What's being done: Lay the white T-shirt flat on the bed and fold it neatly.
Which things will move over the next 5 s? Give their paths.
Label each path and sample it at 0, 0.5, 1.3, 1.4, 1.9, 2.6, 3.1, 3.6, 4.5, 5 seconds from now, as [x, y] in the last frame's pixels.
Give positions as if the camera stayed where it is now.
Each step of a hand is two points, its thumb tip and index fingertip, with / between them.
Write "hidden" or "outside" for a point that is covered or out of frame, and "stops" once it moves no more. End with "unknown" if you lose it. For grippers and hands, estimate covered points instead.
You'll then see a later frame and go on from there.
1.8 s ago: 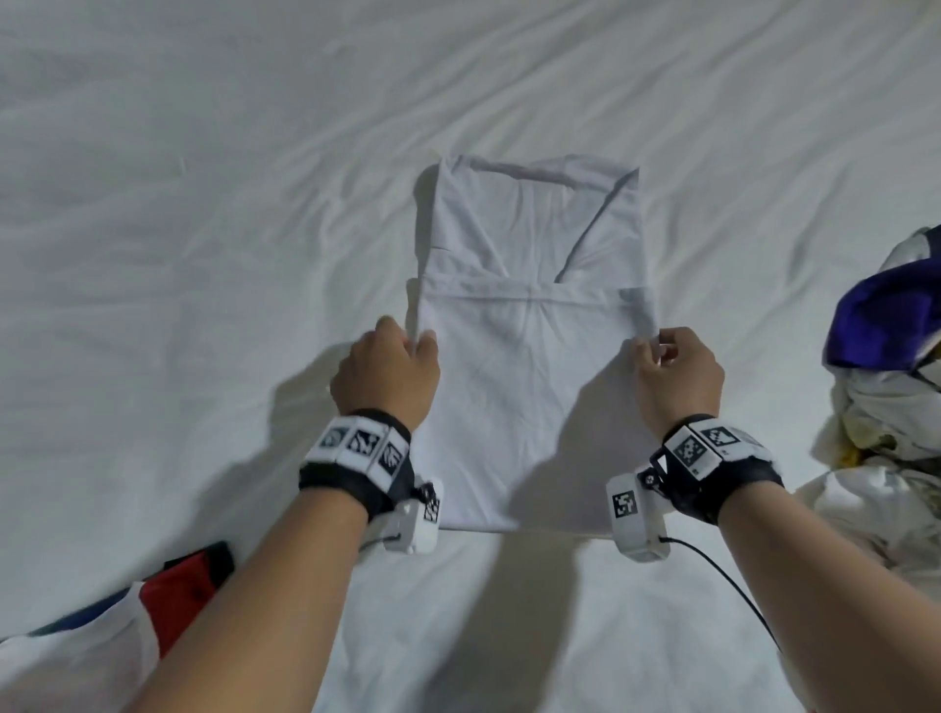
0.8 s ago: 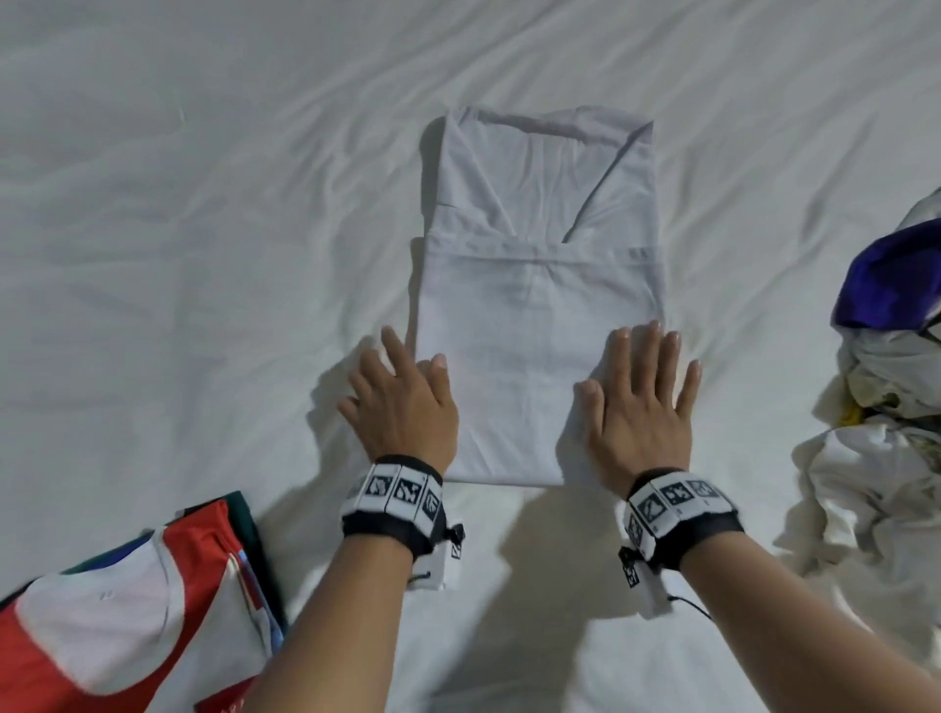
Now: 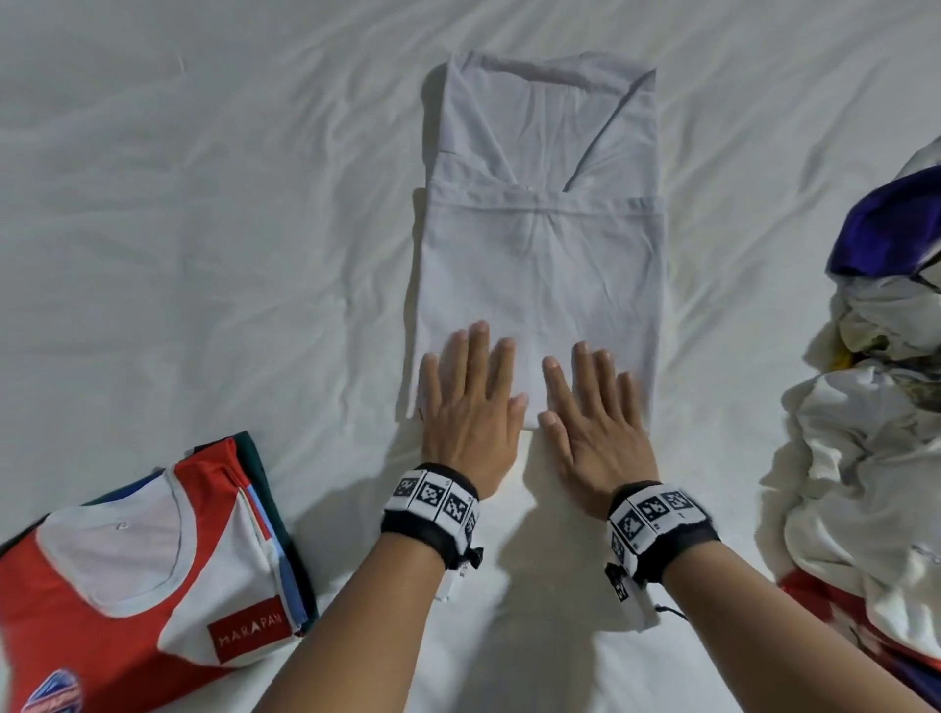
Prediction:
white T-shirt with colourful print: [541, 244] [541, 244] [546, 473] [547, 456] [550, 383] [546, 350] [546, 350] [546, 350] [536, 352] [745, 190]
left hand: [521, 396]/[503, 339] [441, 442]/[431, 387] [404, 606]/[374, 625] [409, 531]/[398, 543] [435, 300]/[439, 310] [536, 333]/[544, 275] [505, 326]/[476, 273] [495, 380]/[473, 333] [675, 376]/[644, 358] [734, 203]/[763, 225]
right hand: [551, 413]/[554, 359] [634, 438]/[626, 389] [633, 597]/[657, 602] [653, 559]/[665, 552] [673, 330]/[667, 329] [559, 332]/[565, 284] [592, 333]/[626, 285] [580, 398]/[595, 350] [656, 430]/[672, 451] [771, 330]/[814, 292]

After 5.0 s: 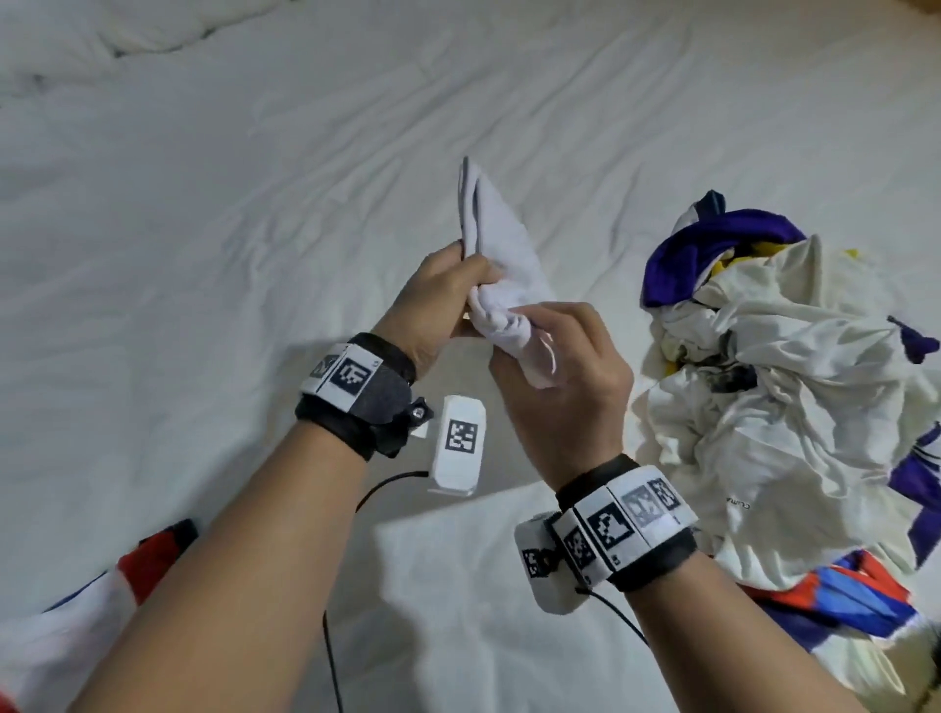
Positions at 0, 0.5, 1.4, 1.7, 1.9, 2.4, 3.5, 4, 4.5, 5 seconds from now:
white T-shirt with colourful print: [503, 265] [440, 471] [416, 476] [414, 477] [414, 477] [414, 477] [414, 477] [396, 496] [151, 605] [129, 658]
left hand: [488, 274]/[500, 284] [341, 510]/[336, 528] [290, 442]/[291, 448] [383, 494]/[346, 453] [400, 503]/[361, 463] [329, 468]/[281, 448] [332, 516]/[291, 482] [298, 531]/[301, 513] outside outside
right hand: [511, 346]/[521, 318] [361, 568]/[354, 549] [472, 386]/[480, 389] [432, 481]/[449, 438] [420, 508]/[441, 451] [457, 463]/[479, 410] [473, 491]/[481, 447] [473, 493]/[457, 455] [209, 590]/[180, 541] [170, 708]/[187, 607]

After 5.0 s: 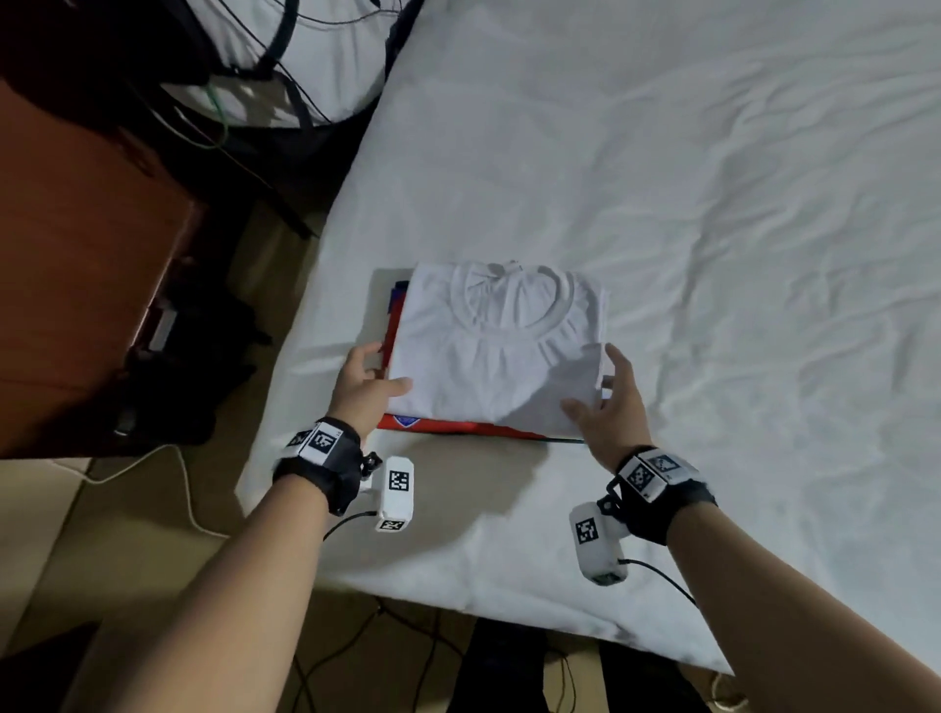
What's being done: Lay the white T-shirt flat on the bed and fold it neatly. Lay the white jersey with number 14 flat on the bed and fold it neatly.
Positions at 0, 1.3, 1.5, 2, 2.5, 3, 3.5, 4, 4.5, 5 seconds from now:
white T-shirt with colourful print: [498, 353] [491, 320] stops
left hand: [409, 384]/[384, 347] [464, 406]/[440, 354] [432, 388]/[408, 347] [627, 353]/[624, 305] outside outside outside outside unknown
right hand: [569, 401]/[607, 346] [498, 406]/[518, 359] [533, 412]/[549, 369] [737, 418]/[753, 377] outside outside outside outside unknown

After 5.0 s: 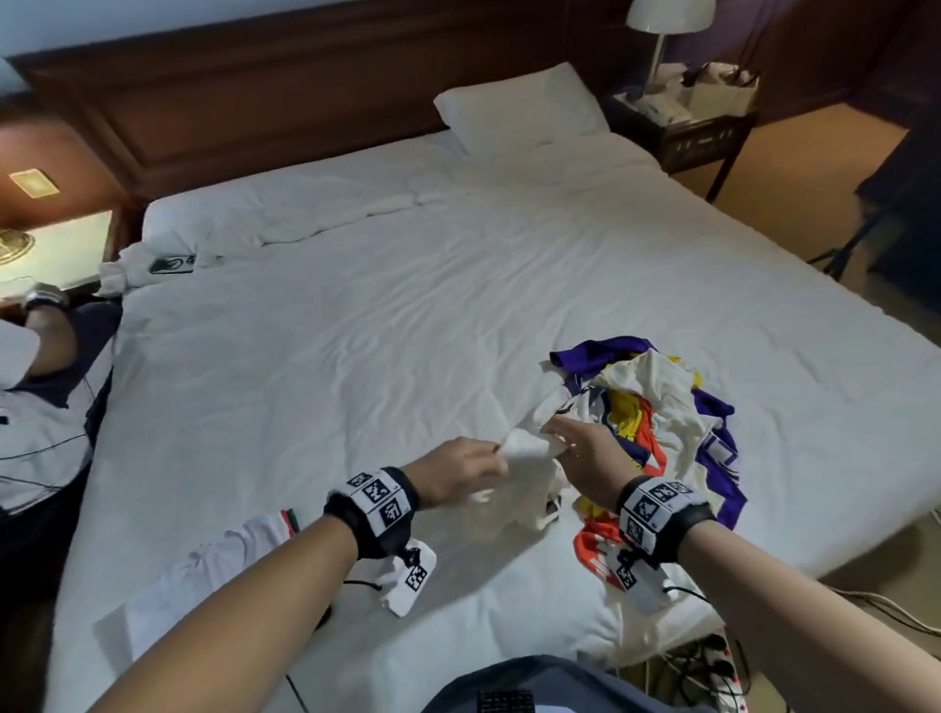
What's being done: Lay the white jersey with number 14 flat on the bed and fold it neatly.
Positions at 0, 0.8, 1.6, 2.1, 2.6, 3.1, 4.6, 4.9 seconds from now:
white jersey with number 14: [518, 482] [464, 433] [470, 484] [477, 470] [455, 490] [475, 468] [470, 483] [461, 496]
left hand: [506, 468]/[500, 480] [426, 368]/[441, 361] [469, 414]/[472, 409] [480, 370]/[482, 376] [473, 373]/[473, 373] [462, 358]/[448, 374] [407, 432]/[415, 431] [405, 446]/[407, 449]
right hand: [559, 452]/[538, 445] [521, 436]/[521, 437] [507, 406]/[504, 407] [503, 400]/[519, 412] [474, 419]/[493, 414] [512, 386]/[518, 401] [500, 424]/[492, 391] [459, 450]/[466, 461]

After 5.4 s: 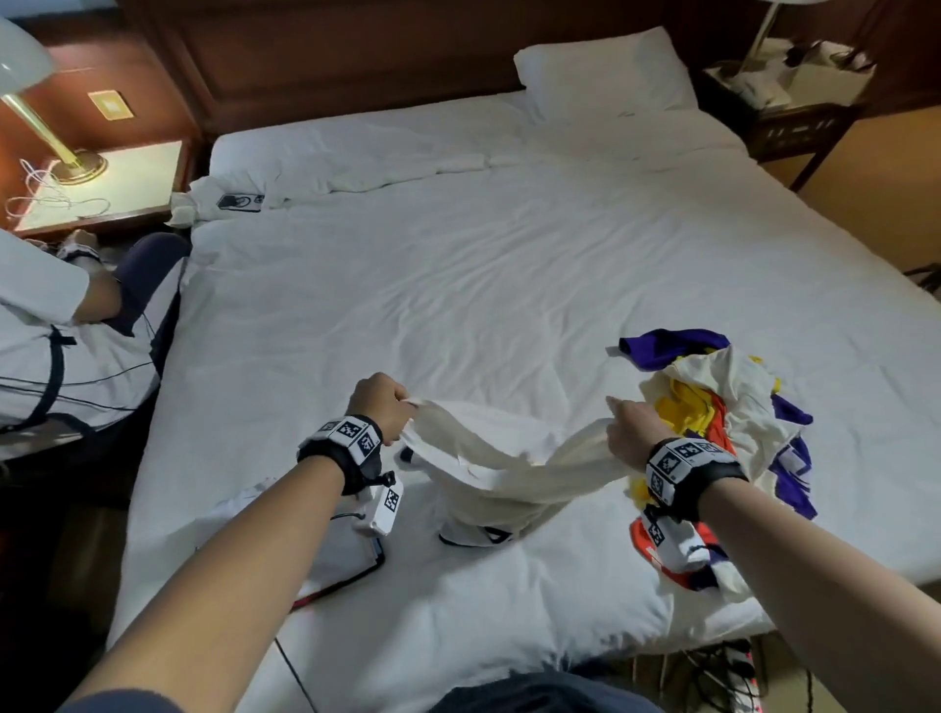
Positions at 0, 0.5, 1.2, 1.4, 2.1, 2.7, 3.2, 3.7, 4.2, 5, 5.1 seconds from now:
white jersey with number 14: [503, 473] [512, 449] [518, 173] [520, 201] [505, 401] [506, 407] [517, 418] [518, 426] stops
left hand: [406, 412]/[407, 421] [383, 396]/[389, 396] [380, 66]/[393, 43] [335, 181]/[351, 165] [349, 516]/[356, 502] [360, 505]/[358, 502] [362, 562]/[373, 541] [395, 550]/[389, 552] [379, 570]/[370, 566] [448, 508]/[416, 485] [495, 500]/[477, 466]
right hand: [620, 429]/[613, 410] [643, 362]/[640, 386] [720, 43]/[709, 53] [735, 148]/[723, 157] [672, 511]/[657, 493] [658, 496]/[659, 499] [682, 555]/[686, 564] [651, 544]/[660, 564] [657, 563]/[679, 572] [574, 505]/[599, 485] [532, 497]/[545, 464]

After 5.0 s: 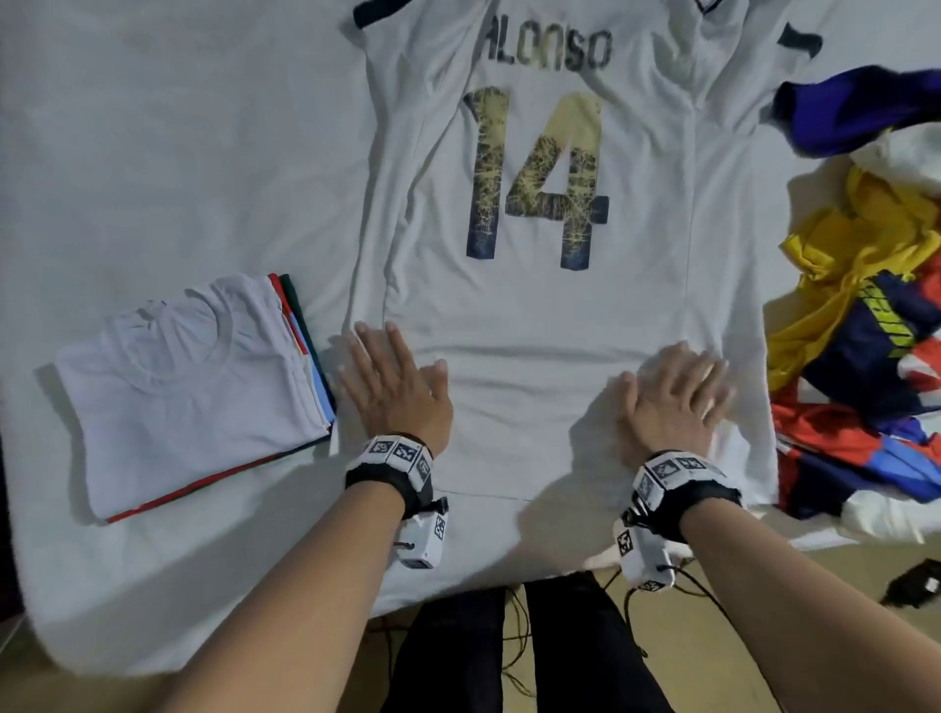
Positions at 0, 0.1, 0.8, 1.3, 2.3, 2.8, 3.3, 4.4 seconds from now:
white jersey with number 14: [559, 250] [559, 250] [559, 250] [550, 211] [529, 210] [529, 218] [537, 214] [542, 199]
left hand: [436, 363]/[387, 325] [509, 358]/[485, 303] [507, 236]/[493, 188] [405, 32]/[367, 10] [289, 51]/[289, 86] [410, 18]/[397, 36] outside outside
right hand: [632, 375]/[678, 347] [569, 358]/[597, 308] [570, 260]/[582, 215] [484, 141]/[511, 97] [481, 145]/[510, 102] [482, 130]/[506, 97] [649, 12]/[674, 16] outside

